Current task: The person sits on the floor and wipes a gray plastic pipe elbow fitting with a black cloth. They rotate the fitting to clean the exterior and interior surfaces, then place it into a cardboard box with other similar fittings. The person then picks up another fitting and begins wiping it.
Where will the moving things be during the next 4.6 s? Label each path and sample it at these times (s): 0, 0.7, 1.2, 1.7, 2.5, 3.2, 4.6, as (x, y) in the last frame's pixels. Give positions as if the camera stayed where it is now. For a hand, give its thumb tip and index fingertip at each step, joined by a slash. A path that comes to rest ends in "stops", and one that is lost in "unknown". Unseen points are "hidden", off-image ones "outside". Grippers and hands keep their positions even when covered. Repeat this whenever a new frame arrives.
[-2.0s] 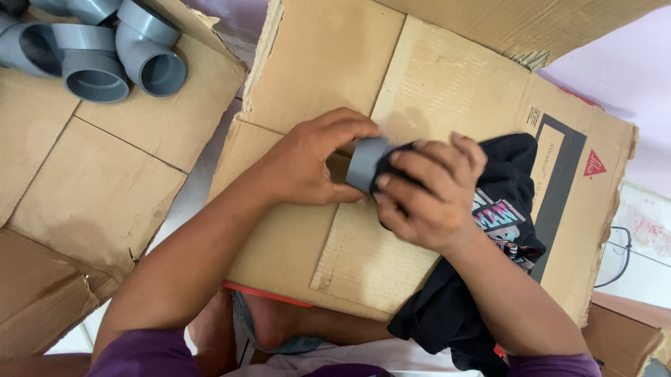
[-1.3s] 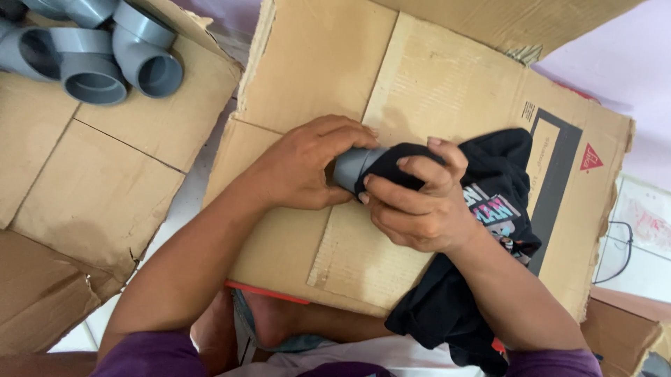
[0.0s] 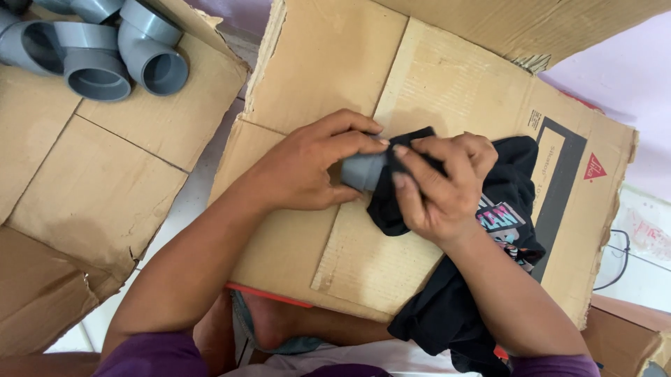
gray plastic pipe elbow fitting: (367, 170) (367, 170) (374, 160) (376, 172) (372, 165) (369, 181) (366, 186)
left hand: (359, 195)/(383, 149) (364, 208)/(370, 148) (366, 194)/(382, 128) (365, 199)/(390, 141) (359, 192)/(379, 143) (356, 194)/(375, 165) (362, 190)/(364, 177)
right hand: (399, 175)/(395, 153) (383, 203)/(373, 202) (386, 194)/(379, 191) (396, 182)/(395, 148) (383, 196)/(385, 189) (382, 215)/(395, 206) (388, 203)/(395, 179)

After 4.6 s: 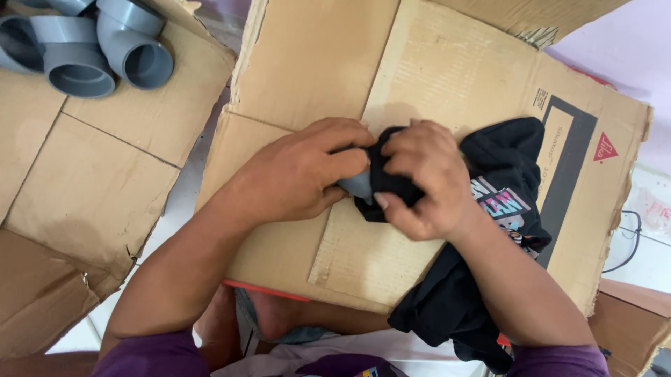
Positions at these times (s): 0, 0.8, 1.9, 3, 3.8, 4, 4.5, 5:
gray plastic pipe elbow fitting: (359, 178) (349, 153) (363, 145) (369, 148) (366, 148) (367, 147) (371, 150) (360, 161)
left hand: (355, 182)/(356, 169) (352, 173)/(378, 118) (356, 177)/(368, 120) (366, 173)/(383, 133) (357, 178)/(376, 134) (350, 170)/(375, 138) (367, 176)/(379, 129) (378, 178)/(383, 124)
right hand: (381, 196)/(388, 170) (373, 177)/(356, 172) (378, 176)/(377, 178) (394, 164)/(392, 172) (395, 162)/(394, 144) (430, 121)/(429, 136) (404, 191)/(398, 194) (369, 174)/(376, 148)

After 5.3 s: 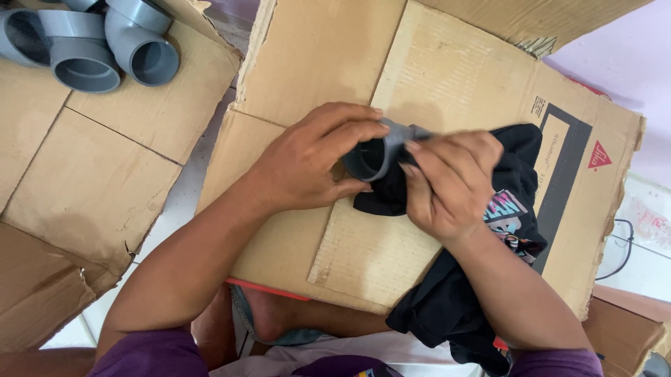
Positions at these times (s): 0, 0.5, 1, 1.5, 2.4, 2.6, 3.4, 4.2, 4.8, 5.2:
gray plastic pipe elbow fitting: (382, 151) (358, 158) (376, 150) (374, 144) (367, 129) (376, 139) (352, 149) (355, 157) (355, 161) (352, 148)
left hand: (377, 185)/(384, 130) (369, 179)/(380, 121) (367, 176)/(381, 136) (365, 177)/(378, 116) (353, 149)/(352, 96) (344, 164)/(356, 105) (352, 161)/(368, 114) (351, 178)/(371, 123) (340, 193)/(373, 116) (344, 171)/(350, 114)
right hand: (409, 160)/(410, 149) (376, 174)/(373, 154) (401, 172)/(396, 160) (401, 184)/(390, 186) (399, 171)/(425, 132) (383, 177)/(437, 105) (414, 154)/(416, 136) (393, 163)/(401, 158) (369, 208)/(355, 178) (384, 165)/(378, 162)

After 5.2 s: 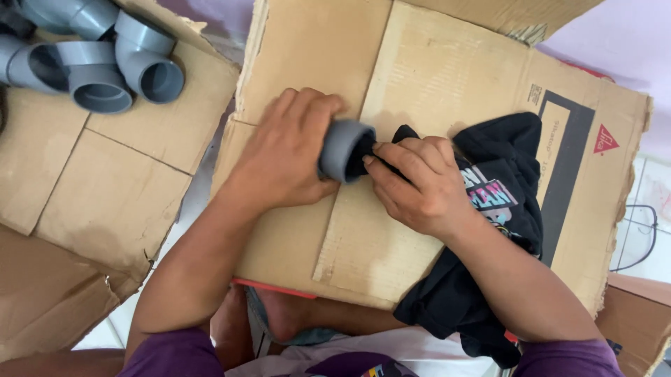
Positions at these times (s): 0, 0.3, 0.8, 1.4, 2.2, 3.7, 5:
gray plastic pipe elbow fitting: (345, 151) (348, 154) (350, 167) (350, 161) (363, 152) (358, 160) (366, 147)
black printed T-shirt cloth: (488, 218) (484, 219) (491, 218) (490, 230) (497, 230) (489, 230) (475, 231)
left hand: (339, 173)/(340, 119) (343, 185)/(356, 120) (340, 196)/(364, 135) (350, 202)/(370, 128) (359, 184)/(372, 117) (366, 170)/(378, 120) (356, 173)/(370, 136)
right hand: (375, 166)/(369, 163) (380, 177)/(357, 158) (395, 162)/(373, 171) (379, 199)/(363, 179) (395, 178)/(377, 162) (384, 174)/(363, 173) (384, 202)/(356, 164)

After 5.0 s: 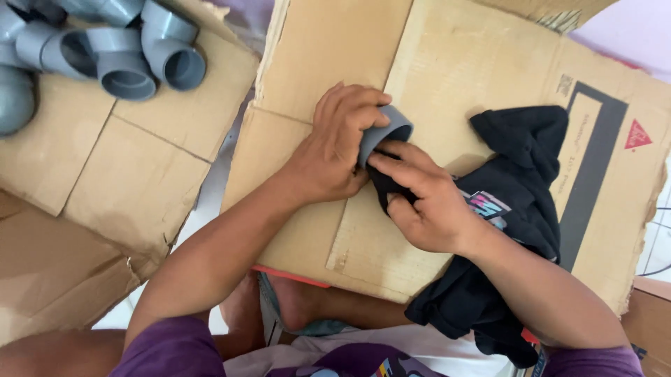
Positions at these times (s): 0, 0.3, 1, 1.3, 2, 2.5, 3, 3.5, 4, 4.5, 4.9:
gray plastic pipe elbow fitting: (381, 134) (368, 127) (363, 96) (365, 114) (372, 145) (363, 159) (373, 147) (370, 143) (369, 151) (365, 152) (367, 147)
black printed T-shirt cloth: (493, 220) (500, 214) (507, 210) (507, 207) (511, 213) (507, 207) stops
left hand: (370, 161)/(385, 121) (373, 140)/(371, 96) (368, 127)/(336, 42) (360, 105)/(340, 74) (360, 163)/(382, 111) (356, 181)/(387, 126) (360, 168)/(386, 111) (365, 174)/(382, 111) (368, 164)/(367, 120) (370, 164)/(375, 116) (367, 178)/(376, 112)
right hand: (398, 190)/(371, 150) (417, 181)/(382, 185) (421, 163)/(403, 153) (420, 148)/(402, 134) (433, 156)/(451, 155) (395, 157)/(391, 157) (405, 185)/(373, 160) (405, 147)/(384, 138) (422, 168)/(446, 167) (407, 153)/(387, 140) (427, 150)/(414, 136)

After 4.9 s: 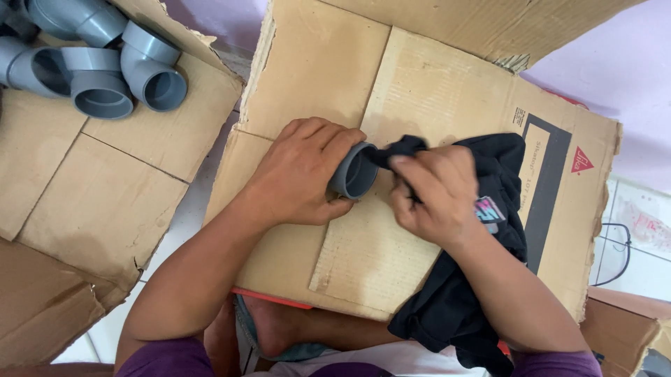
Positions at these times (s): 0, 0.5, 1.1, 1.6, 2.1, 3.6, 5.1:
gray plastic pipe elbow fitting: (352, 171) (354, 171) (365, 163) (358, 165) (352, 168) (355, 168) (356, 184)
left hand: (352, 200)/(361, 138) (355, 194)/(364, 142) (342, 183)/(360, 137) (353, 177)/(367, 135) (345, 194)/(356, 145) (343, 209)/(375, 151) (363, 196)/(379, 147)
right hand: (408, 175)/(397, 161) (374, 196)/(360, 175) (378, 183)/(372, 174) (374, 191)/(358, 179) (367, 197)/(351, 181) (379, 184)/(367, 183) (368, 184)/(363, 181)

